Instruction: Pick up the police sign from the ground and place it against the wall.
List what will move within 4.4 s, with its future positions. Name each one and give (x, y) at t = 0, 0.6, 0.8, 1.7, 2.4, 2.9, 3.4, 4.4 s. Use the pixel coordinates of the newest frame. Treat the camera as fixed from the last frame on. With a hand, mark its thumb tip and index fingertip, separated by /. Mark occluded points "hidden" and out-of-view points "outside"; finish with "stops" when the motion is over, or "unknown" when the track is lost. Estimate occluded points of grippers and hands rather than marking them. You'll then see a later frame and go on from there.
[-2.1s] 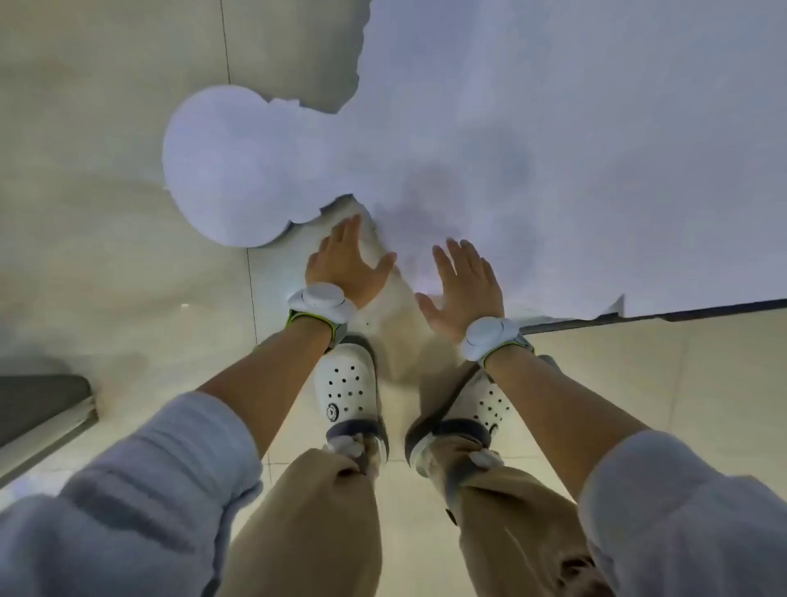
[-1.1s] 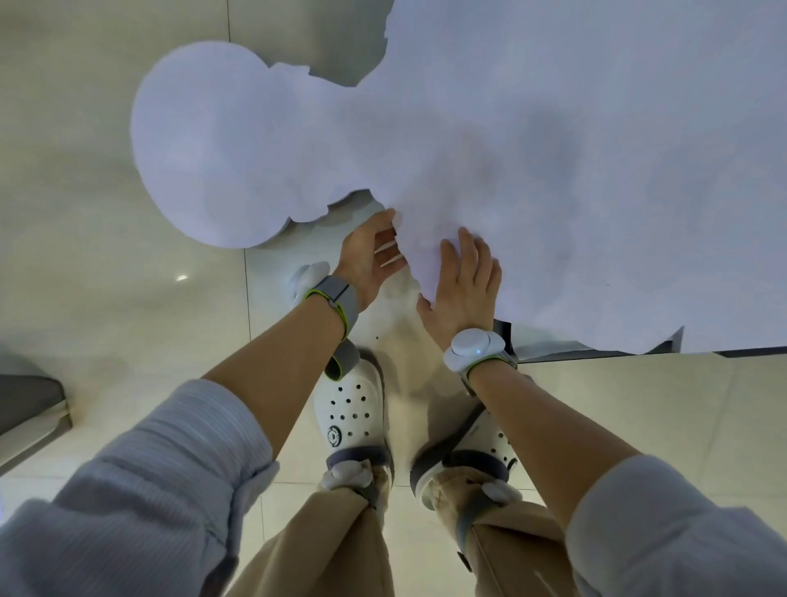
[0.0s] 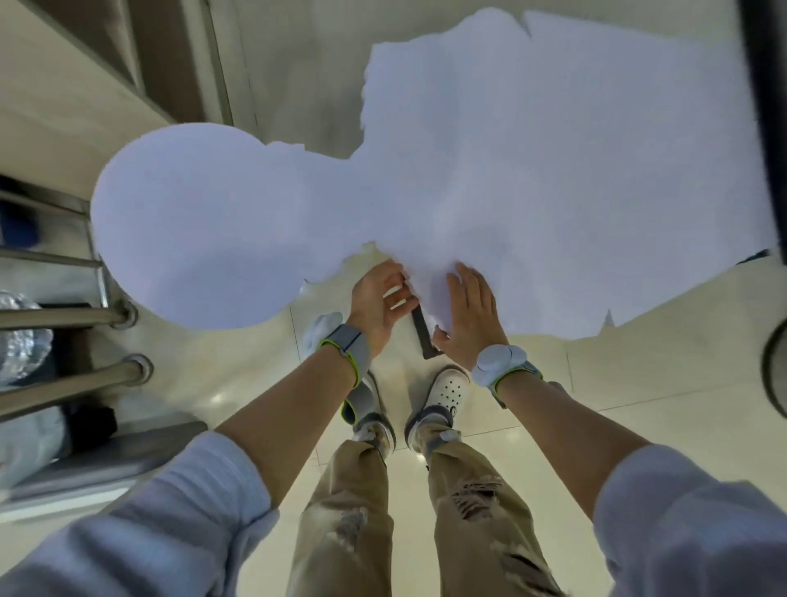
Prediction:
police officer cutout sign: (516, 179) outside outside hidden hidden hidden hidden hidden
left hand: (402, 268)/(407, 269) outside unknown
right hand: (442, 329)/(452, 278) outside outside unknown

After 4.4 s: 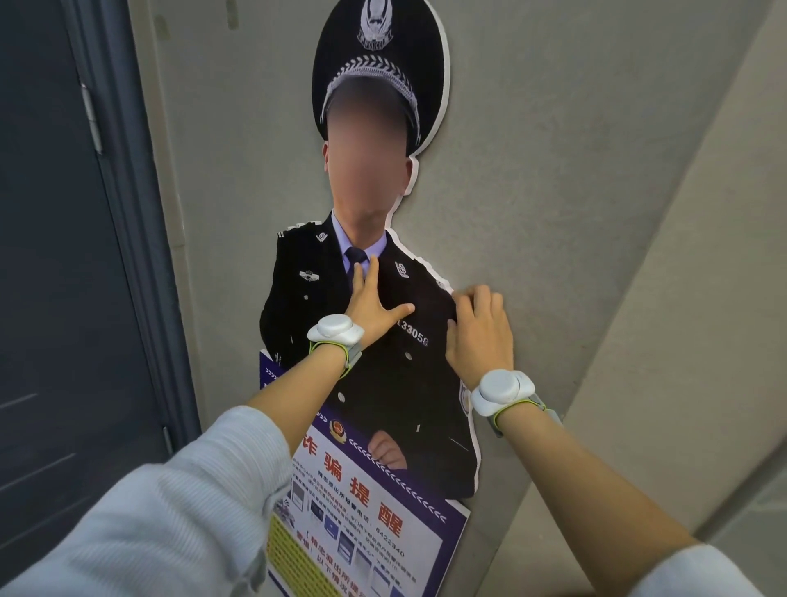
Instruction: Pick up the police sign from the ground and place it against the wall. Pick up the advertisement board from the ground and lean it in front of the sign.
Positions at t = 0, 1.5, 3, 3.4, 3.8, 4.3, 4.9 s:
police officer cutout sign: (369, 375) (306, 480) hidden hidden hidden hidden hidden
left hand: (410, 304)/(370, 254) (336, 424)/(341, 316) unknown
right hand: (455, 327)/(458, 308) (431, 453)/(463, 392) unknown

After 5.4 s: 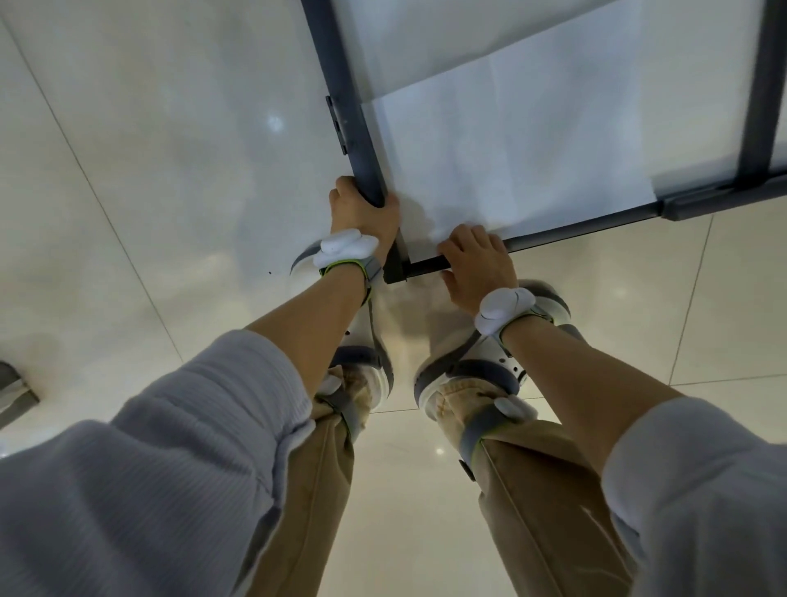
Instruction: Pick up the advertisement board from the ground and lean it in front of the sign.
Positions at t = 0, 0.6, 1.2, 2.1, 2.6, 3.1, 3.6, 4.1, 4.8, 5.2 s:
black-framed advertisement board: (615, 86) (660, 43) hidden hidden hidden hidden hidden hidden hidden hidden
left hand: (389, 195)/(369, 191) (393, 195)/(366, 193) (501, 94)/(354, 126) unknown
right hand: (452, 277)/(452, 260) (483, 319)/(472, 288) (680, 497)/(638, 403) unknown

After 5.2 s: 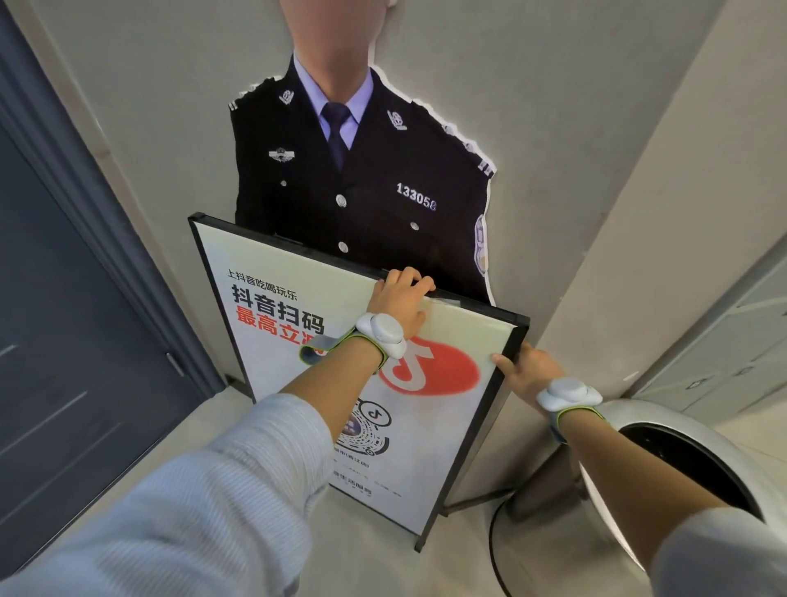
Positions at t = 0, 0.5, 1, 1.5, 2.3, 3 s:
black-framed advertisement board: (359, 388) (362, 392) (360, 396) (363, 386) (360, 389) (347, 419)
left hand: (418, 310)/(428, 284) (420, 302)/(432, 281) (420, 309)/(432, 287) (426, 303)/(435, 282) (426, 307)/(434, 273) (406, 333)/(408, 289)
right hand: (494, 353)/(514, 355) (492, 356)/(513, 366) (490, 367)/(510, 377) (495, 356)/(515, 365) (488, 361)/(512, 365) (494, 377)/(518, 384)

